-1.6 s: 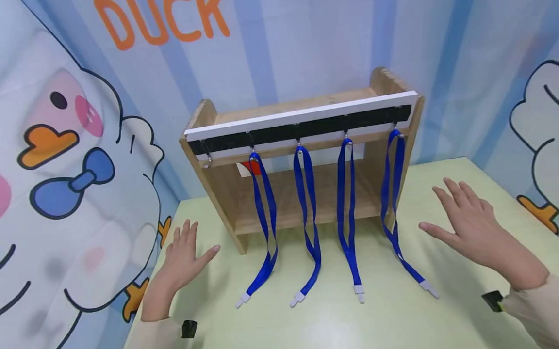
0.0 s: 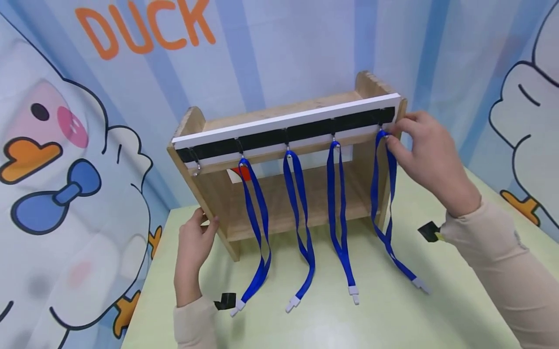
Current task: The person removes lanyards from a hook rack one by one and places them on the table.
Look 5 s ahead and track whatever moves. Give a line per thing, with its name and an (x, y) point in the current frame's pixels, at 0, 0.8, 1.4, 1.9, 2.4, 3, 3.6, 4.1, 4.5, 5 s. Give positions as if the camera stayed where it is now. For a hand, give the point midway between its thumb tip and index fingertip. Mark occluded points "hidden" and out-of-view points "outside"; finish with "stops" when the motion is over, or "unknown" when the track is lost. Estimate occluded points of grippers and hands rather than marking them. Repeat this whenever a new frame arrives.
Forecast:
blue lanyard: (383, 207) (402, 207) (415, 219) (427, 243) (432, 268) (424, 279) (420, 281) (412, 278) stops
right hand: (380, 140) (413, 130) (448, 156) (462, 200) (464, 230) (433, 250) (409, 247) (397, 240) stops

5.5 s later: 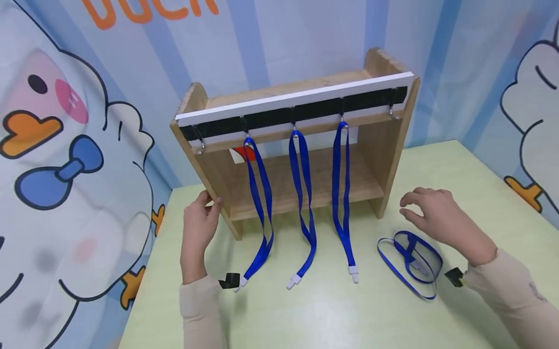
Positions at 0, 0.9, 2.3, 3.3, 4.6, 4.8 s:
blue lanyard: (341, 199) (341, 199) (346, 209) (360, 230) (354, 254) (354, 257)
right hand: (391, 207) (356, 173) (352, 150) (373, 195) (355, 240) (352, 245)

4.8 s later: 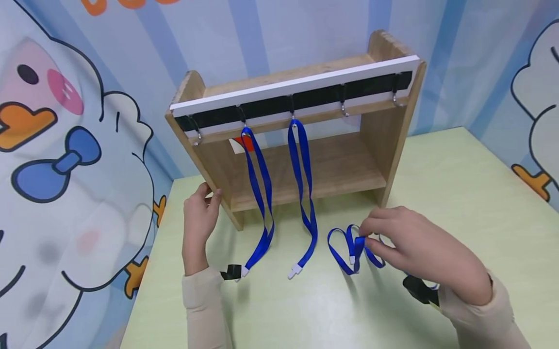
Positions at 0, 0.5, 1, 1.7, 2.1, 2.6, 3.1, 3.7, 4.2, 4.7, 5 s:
blue lanyard: (355, 249) (353, 253) (352, 253) (351, 253) (353, 253) (344, 268) stops
blue lanyard: (306, 197) (306, 197) (306, 197) (306, 197) (306, 197) (306, 197) (306, 197) (306, 197) (305, 199) (303, 214) (299, 225)
right hand: (352, 237) (345, 231) (344, 222) (341, 220) (340, 217) (336, 205) (314, 177) (297, 138) (294, 134) (289, 160) (288, 179)

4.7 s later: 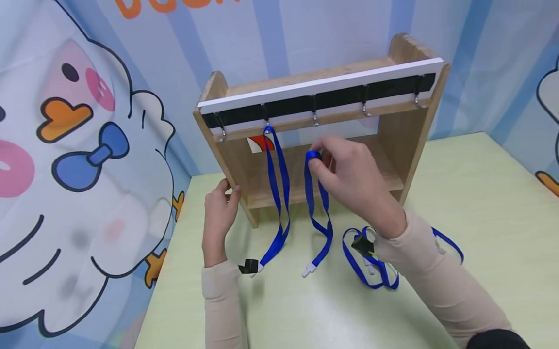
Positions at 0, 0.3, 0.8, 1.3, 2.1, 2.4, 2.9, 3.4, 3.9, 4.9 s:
blue lanyard: (321, 212) (317, 222) (317, 232) (316, 242) (311, 248) (311, 251) (310, 258) (316, 261) (315, 262) (288, 275)
right hand: (309, 158) (308, 177) (308, 199) (311, 217) (303, 223) (303, 223) (307, 229) (309, 232) (306, 228) (284, 162)

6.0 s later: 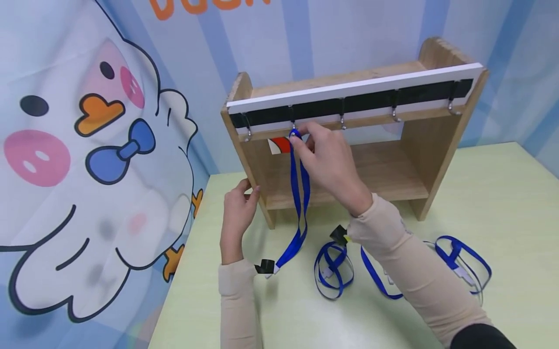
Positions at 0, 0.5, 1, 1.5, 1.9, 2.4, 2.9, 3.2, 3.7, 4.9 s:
blue lanyard: (300, 201) (299, 207) (290, 223) (284, 251) (278, 257) (277, 261) (281, 264) (284, 264) (285, 266) (289, 264)
right hand: (291, 139) (287, 147) (257, 176) (248, 199) (248, 211) (255, 223) (264, 225) (269, 223) (277, 228) (289, 222)

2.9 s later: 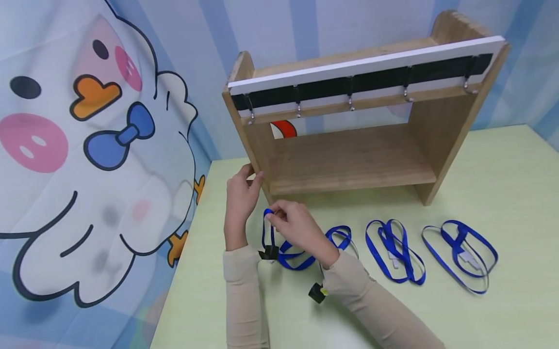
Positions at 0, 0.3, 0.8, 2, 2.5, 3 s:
right hand: (267, 213) (273, 211) (281, 215) (293, 209) (316, 193) (340, 191)

